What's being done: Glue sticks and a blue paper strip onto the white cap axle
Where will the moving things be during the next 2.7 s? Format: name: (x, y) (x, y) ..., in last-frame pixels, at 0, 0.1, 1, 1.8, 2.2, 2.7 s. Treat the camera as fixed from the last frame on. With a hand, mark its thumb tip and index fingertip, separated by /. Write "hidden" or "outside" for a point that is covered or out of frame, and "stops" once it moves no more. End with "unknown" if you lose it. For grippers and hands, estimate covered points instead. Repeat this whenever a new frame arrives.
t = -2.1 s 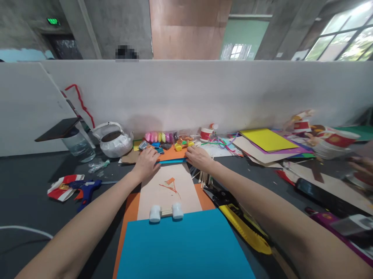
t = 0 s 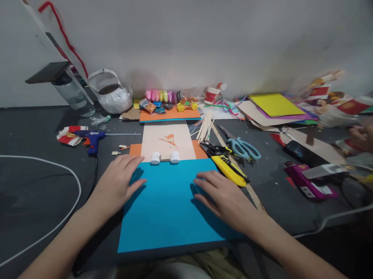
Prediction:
left hand: (146, 177)/(145, 159) (151, 167)/(151, 150) (151, 218)/(159, 197) (143, 250)/(150, 240) (137, 254)/(144, 253) (134, 233)/(140, 232)
right hand: (196, 194)/(192, 184) (190, 178)/(189, 166) (194, 220)/(187, 199) (201, 249)/(194, 232) (209, 250)/(200, 242) (209, 227)/(201, 223)

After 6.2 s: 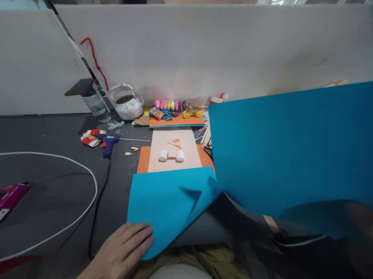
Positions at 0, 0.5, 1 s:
blue paper sheet: (166, 203) (152, 183) (135, 157)

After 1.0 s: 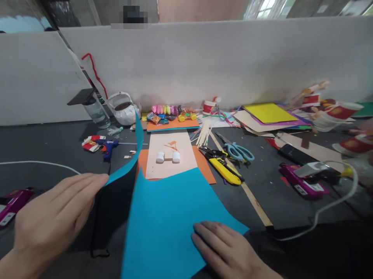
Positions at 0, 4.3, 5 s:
blue paper sheet: (132, 157) (162, 138) (162, 138)
blue paper sheet: (175, 219) (174, 235) (168, 191)
orange paper sheet: (201, 164) (173, 177) (169, 163)
left hand: (89, 192)/(105, 176) (137, 178)/(139, 178) (138, 163)/(140, 164)
right hand: (210, 259)/(191, 235) outside/(193, 258) (189, 206)/(183, 200)

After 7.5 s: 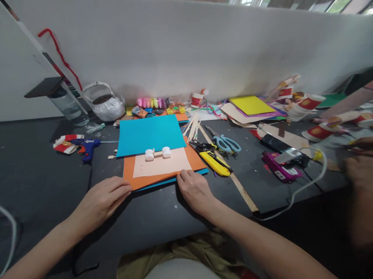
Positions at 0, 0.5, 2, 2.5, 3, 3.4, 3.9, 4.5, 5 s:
blue paper sheet: (150, 135) (150, 135) (150, 135) (150, 135) (150, 135) (151, 132) (152, 123) (158, 173) (157, 173)
blue paper sheet: (163, 184) (163, 184) (183, 179) (162, 184) (165, 182) (165, 182) (165, 182) hidden hidden
orange paper sheet: (162, 177) (162, 178) (162, 179) (161, 179) (197, 163) stops
left hand: (128, 193)/(131, 190) (127, 195)/(131, 192) (128, 197)/(132, 196) (119, 193)/(127, 192) (125, 175)/(126, 171) (127, 152)/(130, 153) (127, 129)/(127, 130) (120, 207)/(128, 203) (155, 207)/(162, 200)
right hand: (183, 181)/(182, 183) (186, 178)/(186, 182) (200, 175)/(201, 175) (193, 176)/(197, 177) (192, 165)/(196, 164) (184, 144)/(186, 143) (183, 131)/(184, 131) (206, 199)/(197, 194) (199, 203)/(193, 199)

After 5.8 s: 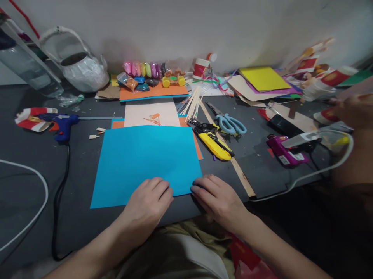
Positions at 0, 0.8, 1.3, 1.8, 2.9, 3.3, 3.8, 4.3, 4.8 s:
left hand: (172, 196)/(171, 193) (174, 184)/(168, 188) (171, 183)/(166, 189) (171, 183)/(166, 188) (177, 184)/(171, 190) (178, 185)/(177, 185) (181, 193)/(186, 187) stops
right hand: (196, 193)/(191, 190) (194, 182)/(197, 186) (193, 182)/(197, 185) (194, 181)/(197, 186) (194, 182)/(197, 187) (194, 183)/(197, 187) (199, 181)/(202, 185) (211, 181)/(208, 183) (198, 202)/(189, 185)

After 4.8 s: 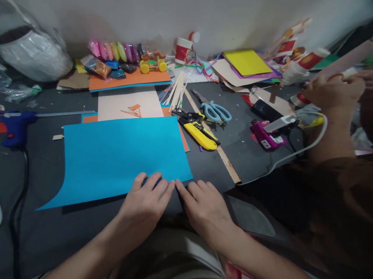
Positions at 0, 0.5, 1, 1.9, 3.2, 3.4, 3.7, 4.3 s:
left hand: (165, 191)/(173, 183) (163, 192)/(173, 183) (154, 192)/(164, 182) (151, 183)/(146, 187) (137, 198)/(153, 188) (136, 200)/(152, 189) (126, 203)/(140, 191) (175, 221)/(168, 193)
right hand: (186, 195)/(176, 179) (196, 195)/(187, 179) (198, 192)/(191, 178) (197, 192)/(191, 178) (195, 200)/(181, 181) (204, 196)/(191, 180) stops

